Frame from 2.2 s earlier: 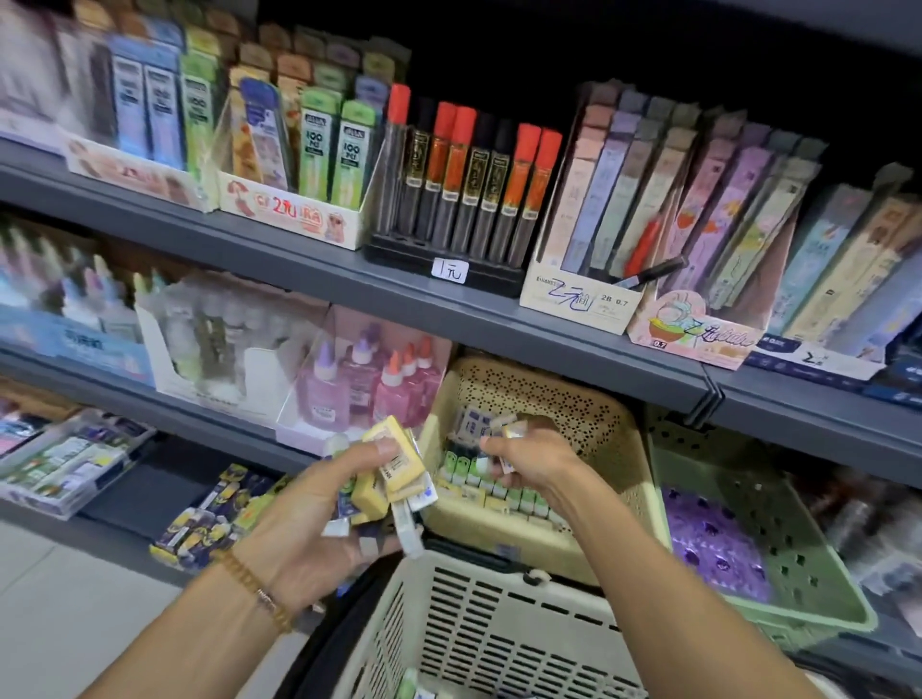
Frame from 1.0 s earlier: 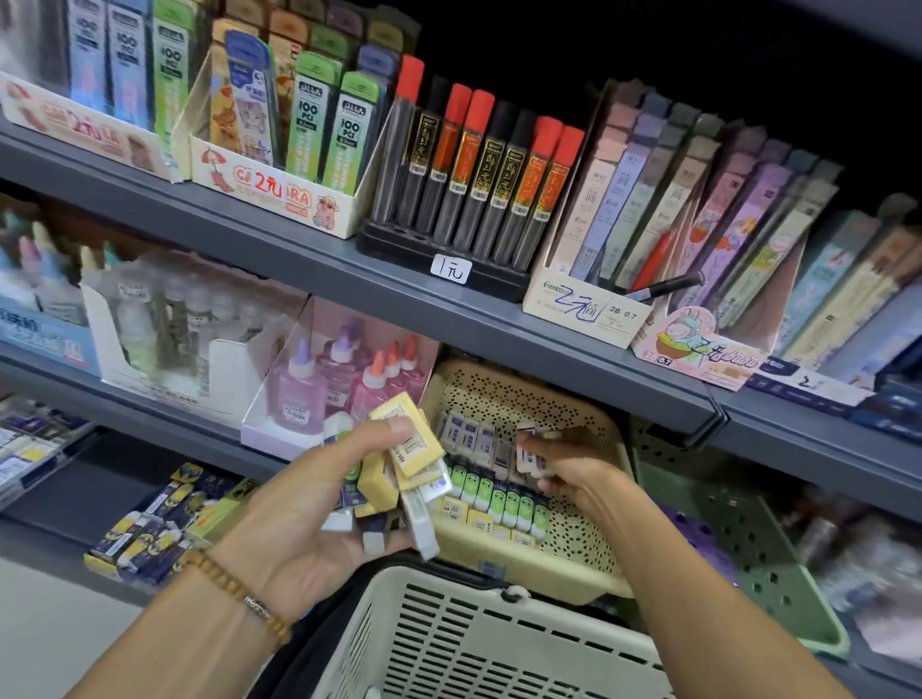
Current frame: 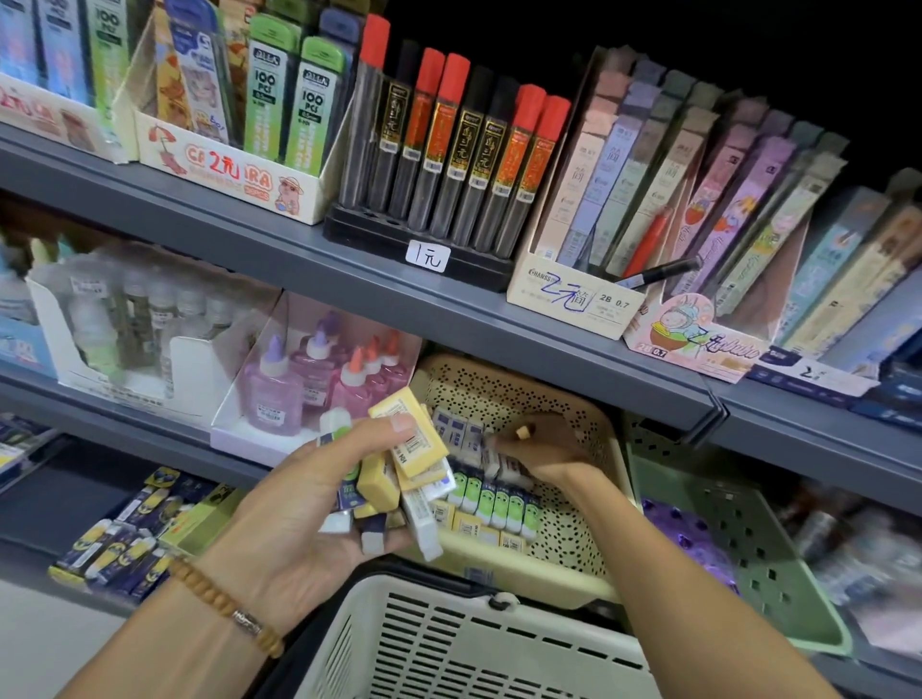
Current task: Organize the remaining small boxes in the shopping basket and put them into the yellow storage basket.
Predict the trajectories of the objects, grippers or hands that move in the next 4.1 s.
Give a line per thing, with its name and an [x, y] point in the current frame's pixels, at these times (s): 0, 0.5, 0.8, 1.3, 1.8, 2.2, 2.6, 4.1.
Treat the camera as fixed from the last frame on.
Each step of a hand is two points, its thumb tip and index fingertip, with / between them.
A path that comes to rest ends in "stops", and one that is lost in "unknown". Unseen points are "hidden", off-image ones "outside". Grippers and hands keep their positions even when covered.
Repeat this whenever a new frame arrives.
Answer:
bunch of assorted small eraser boxes: [389, 481] [390, 480] [390, 476] [396, 473] [417, 472] [442, 479] [438, 486] [410, 476]
white and blue eraser box: [511, 461] [511, 463] [513, 462] [524, 465] [533, 465] stops
white eraser box with blue label: [439, 483] [443, 480] [445, 475] [449, 472] [470, 475] [491, 479] [507, 441] [481, 494]
yellow eraser box: [409, 431] [412, 429] [413, 424] [416, 423] [437, 425] [462, 430] [460, 432] [524, 453]
left hand: [469, 456]/[419, 456] [433, 441]/[417, 440] [417, 418]/[417, 418] [430, 415]/[425, 423] [430, 415]/[441, 437] [457, 413]/[487, 433] [458, 434]/[474, 436] [453, 470]/[449, 420]
right hand: [485, 439]/[499, 446] [493, 448]/[513, 456] [503, 454]/[520, 468] [501, 439]/[504, 446] [507, 528]/[505, 522] [494, 449]/[479, 423] [500, 460]/[506, 403] [522, 447]/[515, 435]

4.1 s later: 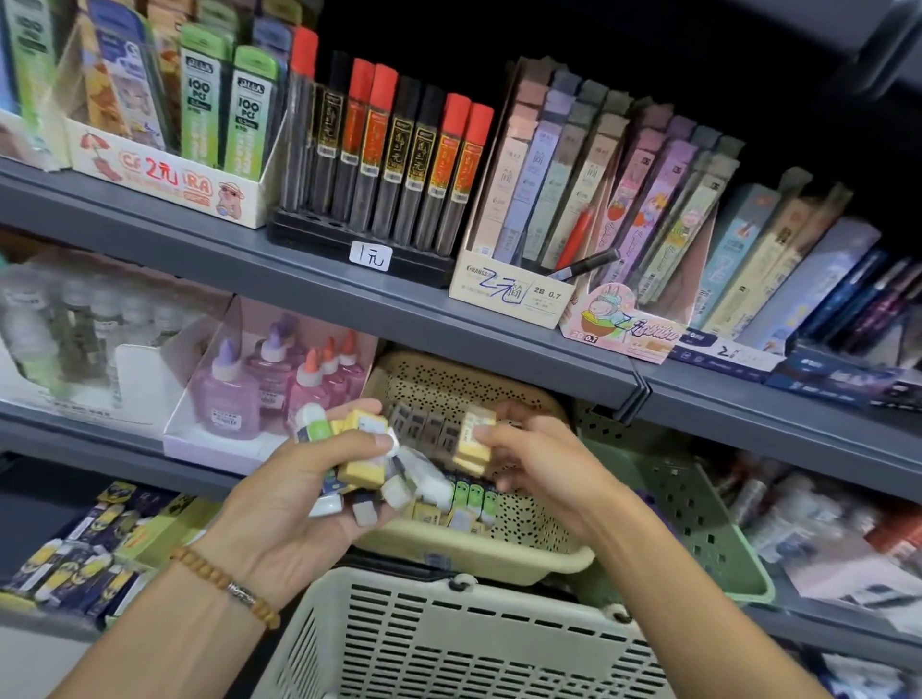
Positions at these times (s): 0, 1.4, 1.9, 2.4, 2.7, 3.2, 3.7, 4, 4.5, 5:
bunch of assorted small eraser boxes: [357, 464] [355, 458] [364, 453] [333, 441] [318, 437] [304, 441] [345, 459] [341, 457] [320, 451] [324, 451]
yellow eraser box: [474, 440] [499, 529] [498, 532] [498, 532] hidden hidden hidden hidden hidden hidden
green and navy eraser box: hidden hidden [419, 420] [464, 438] [441, 481] [407, 476] hidden hidden hidden hidden
white and blue eraser box: hidden [393, 430] [399, 423] [371, 419] [355, 411] [345, 415] [391, 433] [473, 434] [404, 418] hidden
yellow eraser box: [363, 450] [366, 443] [377, 440] [349, 433] [330, 424] [309, 430] [361, 457] [362, 446] [335, 436] [347, 439]
left hand: [397, 456]/[395, 411] [388, 446]/[392, 397] [399, 444]/[410, 403] [373, 430]/[374, 398] [353, 422]/[354, 385] [336, 431]/[357, 397] [386, 467]/[394, 420] [387, 430]/[388, 424] [337, 392]/[354, 423] [352, 401]/[362, 406]
right hand: [473, 435]/[468, 425] [515, 506]/[488, 517] [414, 452]/[417, 421] [477, 430]/[471, 423] [433, 479]/[426, 493] [401, 462]/[408, 479] [392, 429]/[381, 444] [491, 421]/[483, 418] [425, 403]/[414, 399] [364, 404]/[363, 400]

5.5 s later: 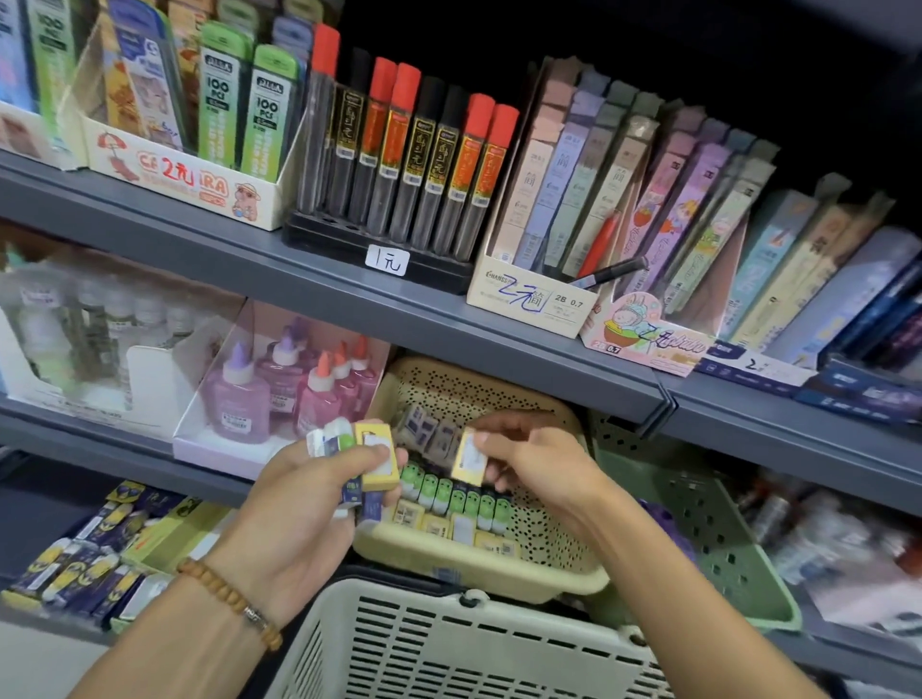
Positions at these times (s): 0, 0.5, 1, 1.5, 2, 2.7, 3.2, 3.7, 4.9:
bunch of assorted small eraser boxes: [353, 464] [353, 469] [363, 466] [358, 479] [311, 471] [325, 458] [336, 457] [328, 443] hidden
yellow eraser box: [470, 455] [506, 513] [515, 542] stops
yellow eraser box: [376, 454] [379, 455] [391, 453] [397, 471] [422, 473] hidden hidden hidden hidden
green and navy eraser box: [372, 504] [362, 509] [370, 511] [364, 525] [328, 482] [373, 448] [433, 478] hidden hidden
green and navy eraser box: hidden hidden hidden hidden hidden [339, 481] [354, 469] [372, 451] hidden
white and blue eraser box: hidden hidden hidden [335, 457] [274, 446] [291, 442] [320, 431] [311, 443] [372, 482]
left hand: [386, 453]/[396, 437] [392, 448]/[399, 442] [399, 448]/[405, 431] [414, 463]/[418, 457] [343, 449]/[341, 431] [360, 429]/[351, 411] [369, 423]/[389, 421] [371, 417]/[373, 424] [400, 445]/[368, 443]
right hand: [474, 437]/[465, 433] [507, 491]/[501, 496] [524, 519]/[508, 530] [399, 447]/[390, 448] [431, 457]/[431, 456] [374, 466]/[369, 453] [441, 463]/[447, 452] [380, 441]/[386, 468] [368, 527]/[365, 441]

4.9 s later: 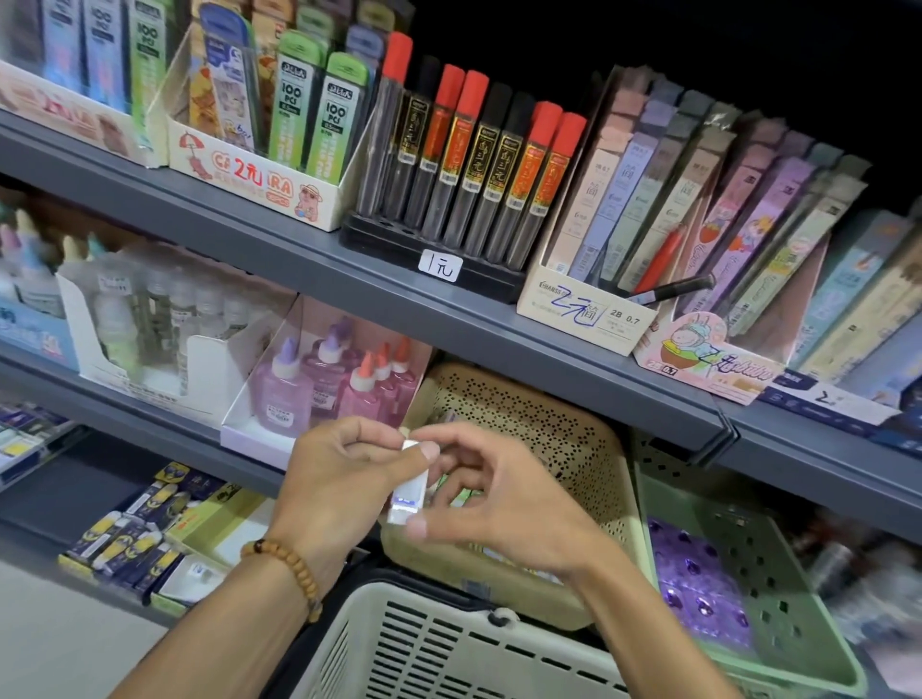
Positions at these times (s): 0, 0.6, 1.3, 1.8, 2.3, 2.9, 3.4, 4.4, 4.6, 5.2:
white and blue eraser box: [409, 487] [458, 431] hidden hidden hidden hidden hidden hidden hidden hidden
handful of mixed small eraser boxes: hidden hidden outside outside outside outside outside [403, 463] [384, 453] [378, 463]
yellow eraser box: hidden hidden hidden hidden outside outside outside [521, 522] [480, 517] hidden
white and blue eraser box: hidden hidden hidden hidden hidden outside outside [554, 498] [515, 490] [506, 515]
white and blue eraser box: hidden hidden hidden hidden hidden hidden outside [424, 443] [403, 431] [396, 436]
left hand: [439, 452]/[407, 447] [401, 469]/[395, 442] [396, 567]/[403, 543] outside outside outside outside [421, 395]/[456, 402] [398, 381]/[437, 390] [398, 381]/[427, 394]
right hand: [404, 533]/[405, 445] [460, 462]/[466, 428] [561, 510]/[550, 506] outside outside outside outside [525, 498]/[522, 495] [483, 497]/[478, 495] [469, 465]/[464, 477]

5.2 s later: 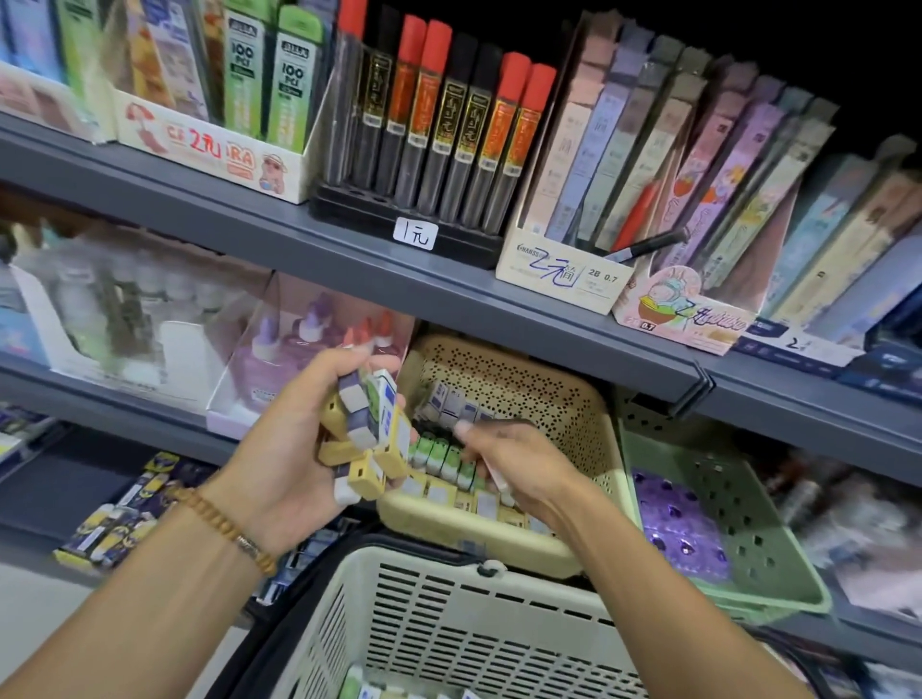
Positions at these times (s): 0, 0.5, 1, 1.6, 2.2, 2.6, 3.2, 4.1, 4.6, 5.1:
handful of mixed small eraser boxes: [367, 435] [377, 437] [384, 447] [383, 425] [398, 430] [385, 442] [391, 450] [411, 483] [386, 450] [384, 435]
white and blue eraser box: [497, 477] [503, 445] [472, 421] hidden hidden hidden hidden hidden hidden hidden
yellow eraser box: hidden [405, 447] [415, 446] [420, 417] [460, 408] [504, 470] [509, 488] hidden hidden hidden
white and blue eraser box: [383, 408] [396, 410] [399, 415] [389, 402] [430, 386] [414, 400] [434, 407] [465, 444] [498, 421] hidden
green and navy eraser box: hidden hidden hidden hidden hidden [405, 443] [410, 456] [432, 496] [410, 442] [410, 426]
white and blue eraser box: hidden hidden hidden hidden hidden [387, 496] [382, 508] [390, 538] [394, 491] [404, 469]
left hand: [380, 353]/[411, 365] [386, 357]/[419, 367] [387, 362]/[427, 372] [355, 354]/[388, 361] [395, 373]/[428, 376] [411, 391]/[425, 390] [426, 410]/[445, 402] [455, 453]/[484, 444] [413, 396]/[432, 385] [396, 380]/[411, 374]
right hand: [459, 433]/[454, 444] [510, 442]/[510, 425] [474, 430]/[471, 413] [418, 488]/[426, 409] [467, 418]/[460, 398] [511, 456]/[498, 453] [512, 467]/[498, 469] [464, 428]/[454, 433] [509, 407]/[504, 403] [464, 390]/[467, 399]

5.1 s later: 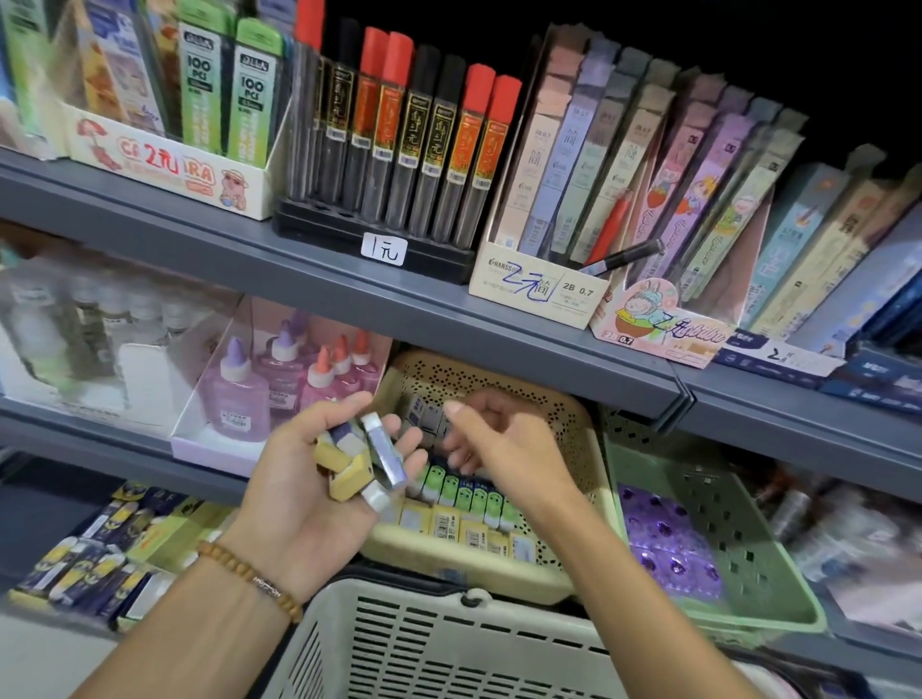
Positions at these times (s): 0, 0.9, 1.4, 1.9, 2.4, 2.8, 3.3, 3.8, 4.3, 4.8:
handful of mixed small eraser boxes: [357, 458] [349, 463] [351, 464] [367, 489] [360, 477] [359, 475] [376, 489] [361, 457] [378, 455] [373, 451]
green and navy eraser box: [383, 450] [473, 477] [449, 489] hidden hidden hidden hidden hidden hidden hidden
green and navy eraser box: hidden [371, 445] [380, 447] [406, 470] [475, 491] hidden hidden hidden hidden hidden
green and navy eraser box: hidden hidden hidden hidden [380, 445] [376, 455] [450, 439] [496, 503] hidden hidden
white and blue eraser box: [376, 496] [354, 508] [350, 518] [364, 537] [345, 543] [346, 536] [374, 545] [408, 490] [430, 474] [521, 463]
left hand: [367, 401]/[384, 395] [367, 405]/[383, 404] [379, 421]/[392, 419] [408, 452]/[428, 444] [425, 451]/[427, 445] [409, 428]/[400, 420] [425, 437]/[427, 437] [403, 452]/[408, 405] [409, 439]/[412, 400] [397, 433]/[384, 414]
right hand: [442, 409]/[444, 419] [478, 454]/[482, 448] [458, 482]/[455, 466] [416, 459]/[403, 436] [484, 475]/[481, 466] [430, 444]/[438, 444] [478, 424]/[465, 424] [491, 477]/[485, 468] [423, 486]/[425, 459] [515, 454]/[504, 427]

